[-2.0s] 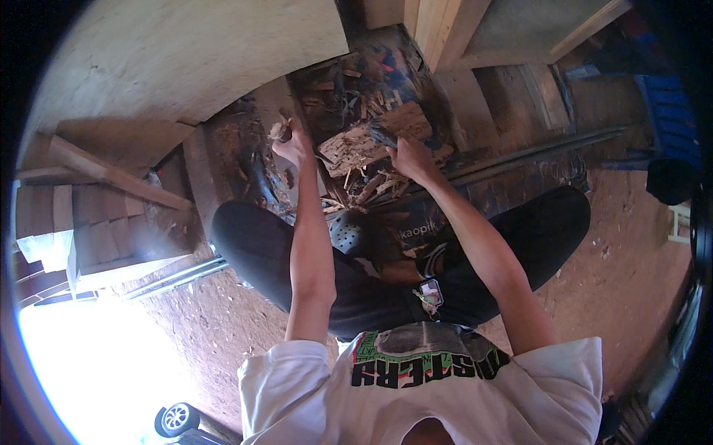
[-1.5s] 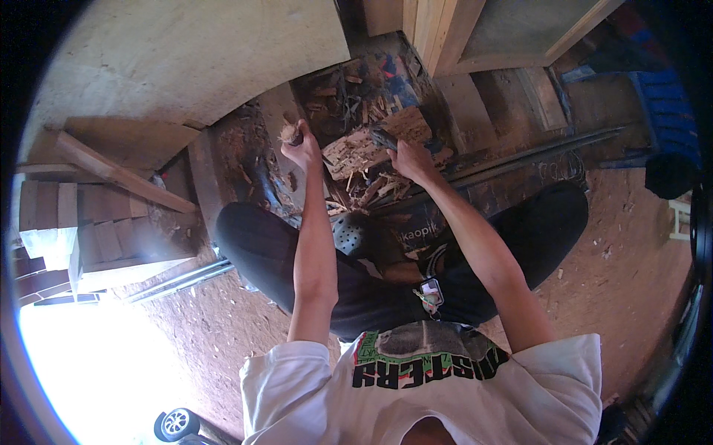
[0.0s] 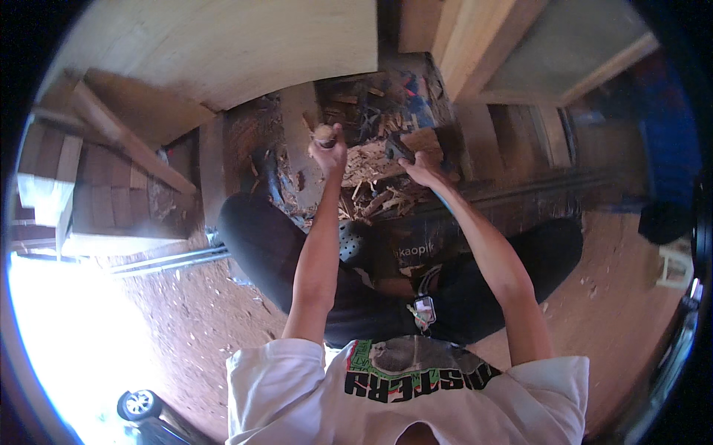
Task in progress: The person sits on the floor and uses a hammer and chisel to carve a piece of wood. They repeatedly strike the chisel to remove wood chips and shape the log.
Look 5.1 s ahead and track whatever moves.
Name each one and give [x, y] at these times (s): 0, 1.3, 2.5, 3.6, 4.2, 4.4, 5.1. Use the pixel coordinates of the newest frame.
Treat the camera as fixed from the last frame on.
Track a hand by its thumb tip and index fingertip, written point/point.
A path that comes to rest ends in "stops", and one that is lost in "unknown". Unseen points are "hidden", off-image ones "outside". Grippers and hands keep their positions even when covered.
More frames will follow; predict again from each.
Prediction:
wooden-handled chisel: [328, 145] [333, 151] [341, 128] [326, 142] [310, 146] [315, 144] [317, 136]
claw hammer with blue-grey handle: [412, 161] [407, 150] [400, 175] [395, 187] stops
left hand: [338, 125]/[337, 134] [341, 135]/[337, 138] [354, 117]/[348, 118] [325, 124]/[323, 124] [315, 127]/[307, 125] [322, 125]/[318, 123] [333, 121]/[332, 126]
right hand: [397, 158]/[412, 162] [373, 132]/[390, 137] [391, 172]/[403, 172] [384, 188]/[397, 191] stops

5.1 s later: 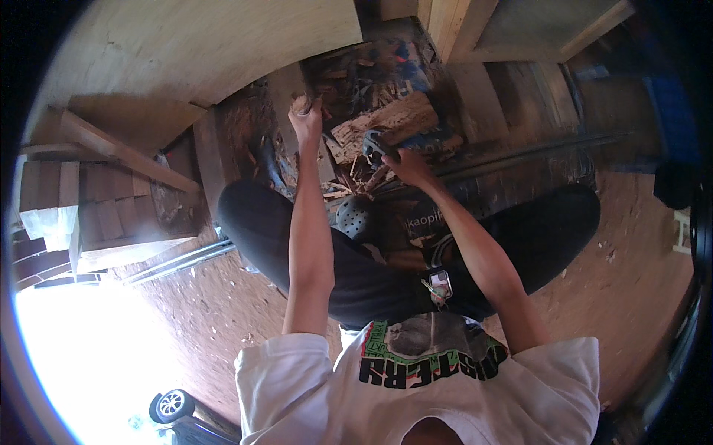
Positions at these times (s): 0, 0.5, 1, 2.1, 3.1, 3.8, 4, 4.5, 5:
wooden-handled chisel: [308, 115] [310, 121] [301, 131] [324, 107] [342, 117] [341, 120] [349, 121] [335, 117] [324, 110]
claw hammer with blue-grey handle: [393, 157] [409, 135] [405, 128] [451, 152] [362, 15] [374, 90] [383, 39] [412, 99] [459, 143]
left hand: [321, 97]/[321, 102] [314, 99]/[313, 106] [301, 114]/[301, 121] [336, 101]/[323, 92] [354, 112]/[347, 115] [356, 114]/[351, 114] [358, 119]/[354, 119] [349, 110]/[343, 113] [333, 94]/[333, 93]
right hand: [383, 156]/[396, 156] [382, 125]/[396, 129] [377, 110]/[389, 117] [451, 92]/[445, 104] [336, 43]/[345, 47] [348, 96]/[352, 91] [352, 50]/[365, 53] [403, 108]/[396, 96] [434, 140]/[436, 136]

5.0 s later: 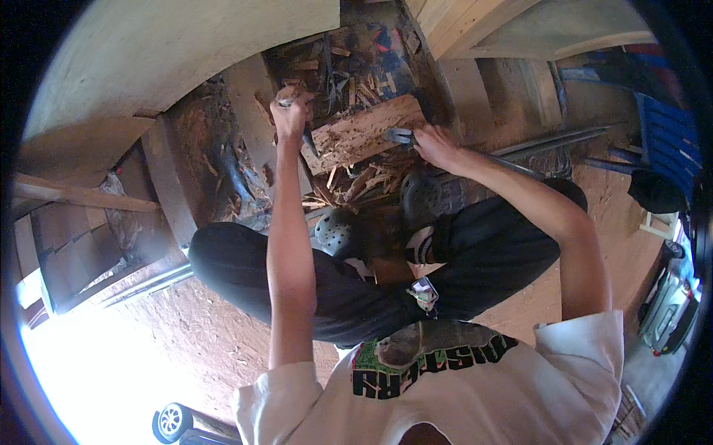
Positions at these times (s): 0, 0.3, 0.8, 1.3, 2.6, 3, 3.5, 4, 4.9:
wooden-handled chisel: [295, 115] [298, 112] [298, 115] [264, 168] [300, 150] [298, 150] [282, 149] [283, 155] [294, 157]
claw hammer with blue-grey handle: [446, 148] [443, 151] [438, 141] [430, 138] hidden hidden [394, 170] [402, 162] [509, 116]
left hand: [307, 95]/[306, 93] [305, 83]/[302, 91] [314, 93]/[312, 100] [277, 147]/[272, 155] [321, 138]/[314, 149] [319, 140]/[311, 149] [303, 134]/[299, 144] [303, 141]/[298, 151] [310, 142]/[303, 152]
right hand: [418, 144]/[420, 139] [415, 147]/[417, 143] [414, 141]/[416, 135] [415, 142]/[417, 123] [433, 193]/[442, 188] [421, 178]/[430, 174] [407, 170]/[416, 167] [409, 164]/[418, 161] [523, 136]/[525, 138]

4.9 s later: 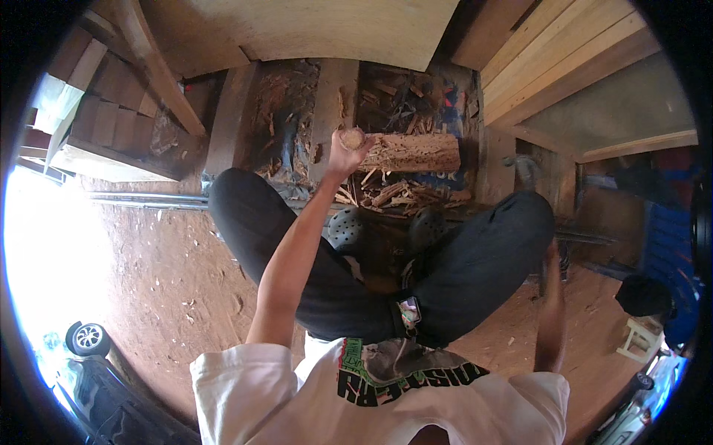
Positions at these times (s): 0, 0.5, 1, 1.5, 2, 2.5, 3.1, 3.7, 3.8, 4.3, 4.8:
wooden-handled chisel: [352, 142] [361, 144] [362, 141] [364, 143] [365, 146] [369, 148] [370, 147] [367, 141] [367, 141] [382, 119] [362, 127]
claw hammer with blue-grey handle: [530, 189] [577, 165] [449, 146] [439, 153] [425, 167] [471, 130] [429, 152] [493, 210] [477, 207] [458, 204] [489, 187]
worm-eaten wooden log: [408, 152] [408, 152] [408, 152] [408, 152] [408, 152] [408, 152] [408, 152] [408, 152] [408, 152] [419, 154] [418, 135]
left hand: [370, 138]/[360, 143] [376, 140]/[363, 137] [382, 133]/[373, 143] [380, 131]/[376, 141] [383, 140]/[377, 145] [384, 143]/[380, 149] [381, 143]/[378, 146] [387, 139]/[375, 137] [390, 138]/[371, 131] [395, 120]/[385, 122] [378, 121]/[367, 121]
right hand: [536, 208]/[538, 213] [569, 166]/[562, 164] [446, 159]/[460, 144] [428, 153]/[440, 154] [428, 171]/[437, 166] [445, 144]/[452, 152] [428, 160]/[435, 164] [462, 213]/[473, 211] [453, 207]/[465, 205] [443, 204]/[454, 203] [466, 180]/[476, 181]

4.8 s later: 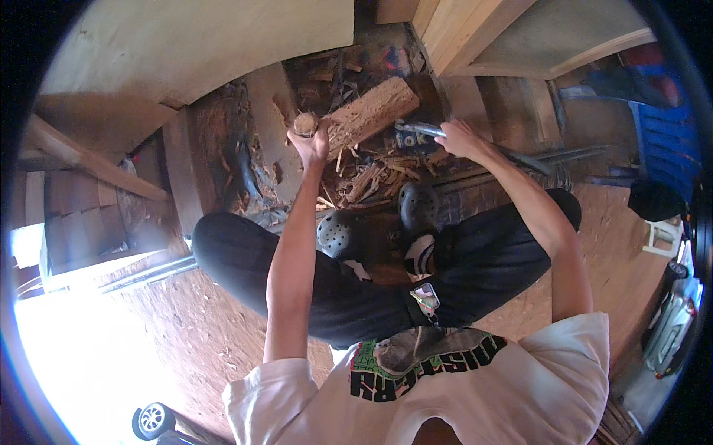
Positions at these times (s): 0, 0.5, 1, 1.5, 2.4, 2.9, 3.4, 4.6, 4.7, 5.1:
wooden-handled chisel: [308, 130] [309, 120] [306, 111] [303, 110] [296, 149] [317, 141] [320, 137] [327, 133] stops
claw hammer with blue-grey handle: [462, 139] [439, 134] [423, 141] [419, 142] [404, 135] [416, 98] [374, 124] [421, 95] [489, 50] [394, 136]
left hand: [322, 118]/[311, 122] [329, 112]/[308, 111] [323, 103]/[318, 104] [308, 89]/[305, 95] [316, 130]/[306, 136] [327, 123]/[323, 129] [331, 122]/[331, 131] [335, 125]/[332, 130] stops
right hand: [436, 140]/[448, 137] [424, 138]/[439, 144] [401, 136]/[418, 142] [402, 139]/[419, 147] [394, 137]/[408, 141] [421, 127]/[435, 145] [356, 137]/[387, 139] [414, 91]/[424, 120] [486, 57]/[464, 87] [369, 136]/[384, 131]

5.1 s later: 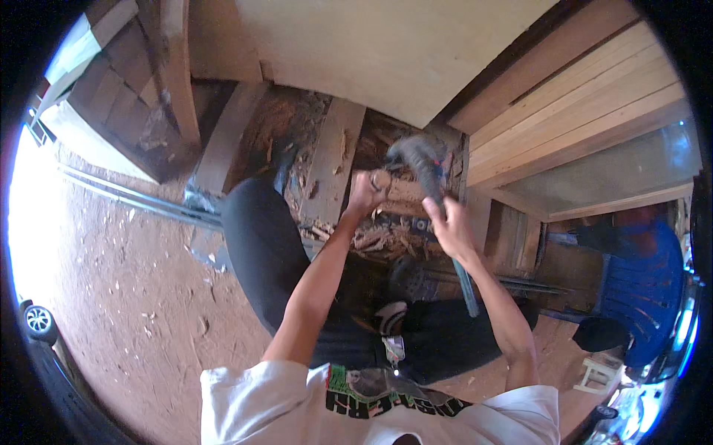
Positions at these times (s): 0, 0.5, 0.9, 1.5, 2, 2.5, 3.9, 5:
wooden-handled chisel: [378, 184] [366, 179] [375, 179] [372, 154] [365, 176] [371, 174] [382, 179] [388, 168]
claw hammer with blue-grey handle: [441, 211] [438, 220] [436, 236] [426, 241] [414, 244] [472, 225] [544, 194] [449, 213]
left hand: [382, 182]/[378, 181] [384, 179]/[378, 180] [395, 177]/[381, 181] [388, 155]/[379, 159] [381, 178]/[361, 164] [388, 172]/[379, 178] [391, 179]/[384, 177] [395, 169]/[387, 162]
right hand: [428, 202]/[432, 205] [424, 204]/[432, 218] [425, 215]/[432, 228] [417, 220]/[421, 235] [410, 223]/[410, 236] [485, 206]/[469, 218] [527, 195]/[506, 206] [441, 213]/[442, 218]

